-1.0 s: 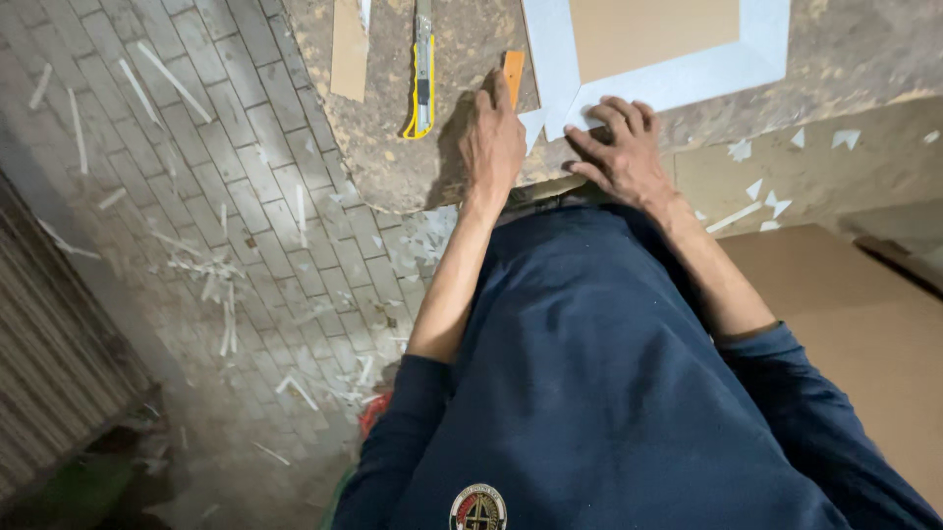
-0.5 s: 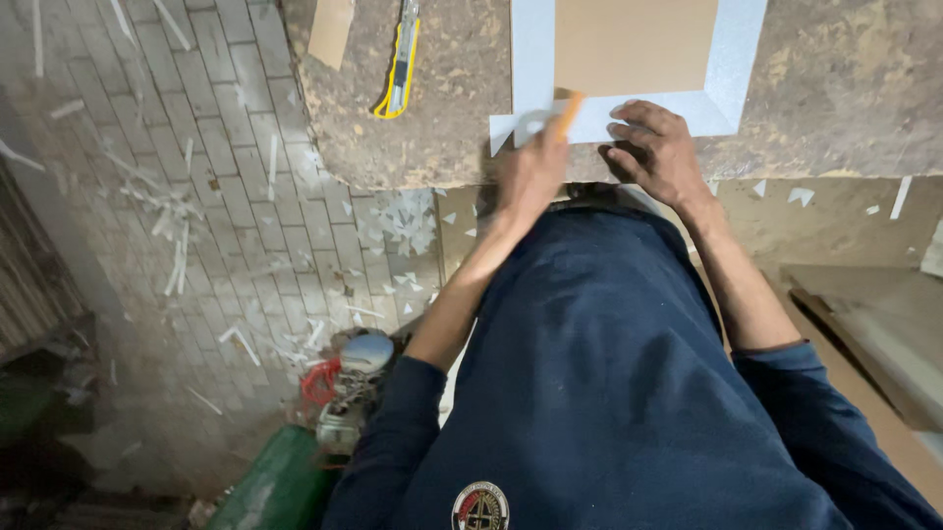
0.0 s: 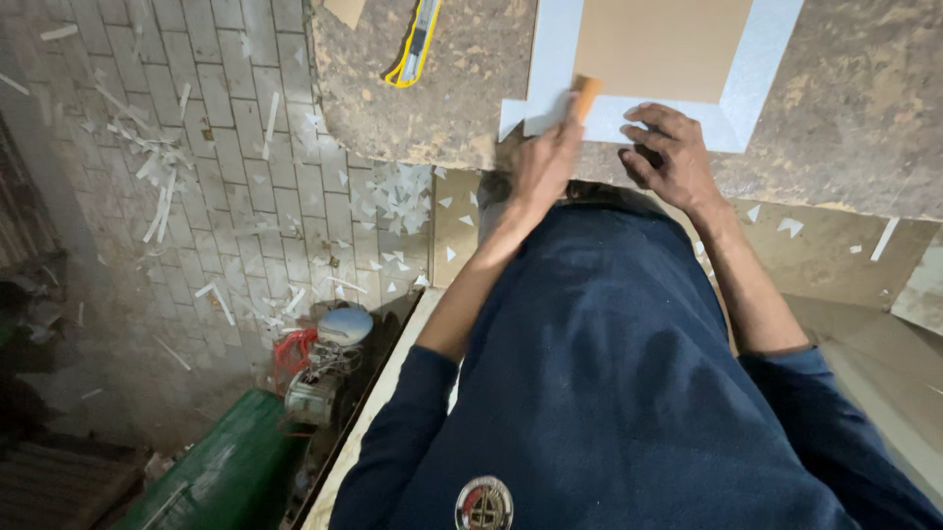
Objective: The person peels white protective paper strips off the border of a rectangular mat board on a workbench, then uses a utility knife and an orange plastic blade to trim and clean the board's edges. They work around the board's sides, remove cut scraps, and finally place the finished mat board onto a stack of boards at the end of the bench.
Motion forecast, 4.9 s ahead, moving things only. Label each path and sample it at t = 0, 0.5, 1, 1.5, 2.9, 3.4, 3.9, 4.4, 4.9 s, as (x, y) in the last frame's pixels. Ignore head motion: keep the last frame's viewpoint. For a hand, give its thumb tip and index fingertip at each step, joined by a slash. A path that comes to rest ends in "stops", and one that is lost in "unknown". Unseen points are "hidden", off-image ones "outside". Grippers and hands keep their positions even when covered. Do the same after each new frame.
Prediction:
brown mat board with white border: (659, 62) (661, 58) (661, 58) (661, 58) (658, 47) outside outside outside outside
orange plastic blade: (582, 103) (434, 196) (466, 195) (489, 152) (495, 89) (485, 81) stops
white triangular paper scrap: (510, 116) (510, 116) (510, 116) (496, 153) hidden hidden hidden hidden hidden
left hand: (568, 129)/(562, 89) (456, 190)/(451, 192) (473, 178)/(472, 173) (495, 146)/(486, 143) (487, 113)/(473, 70) (550, 111)/(533, 63) (545, 73)/(539, 19) (668, 170)/(681, 102) outside
right hand: (625, 158)/(626, 132) (625, 158)/(624, 132) (627, 158)/(625, 133) (626, 157)/(625, 130) (719, 166)/(761, 135) (746, 171)/(767, 115) (769, 92)/(757, 79) (932, 226)/outside outside

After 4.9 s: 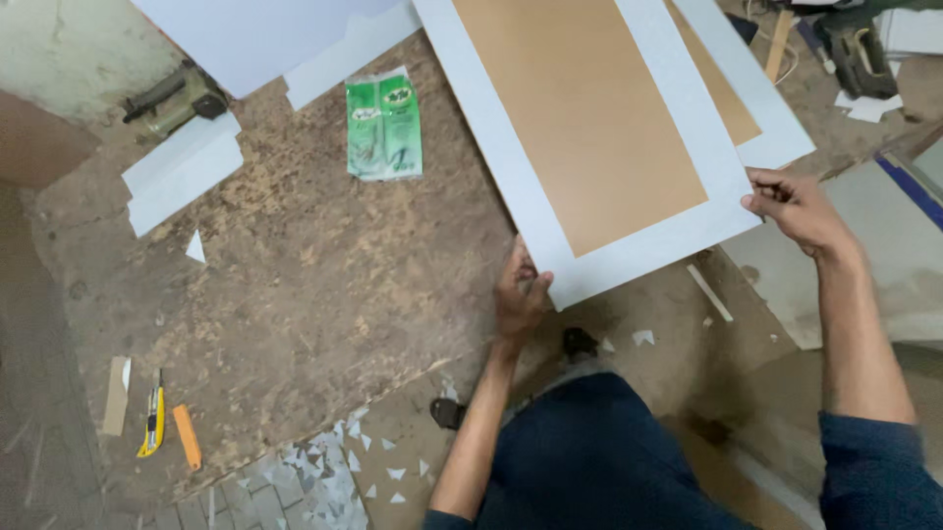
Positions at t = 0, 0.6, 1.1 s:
brown mat board with white border: (578, 96) (638, 59) (632, 51)
left hand: (551, 270)/(530, 229) (653, 252)/(601, 203) (641, 242)/(607, 185)
right hand: (744, 203)/(736, 185) (771, 195)/(790, 139) (780, 169)/(784, 133)

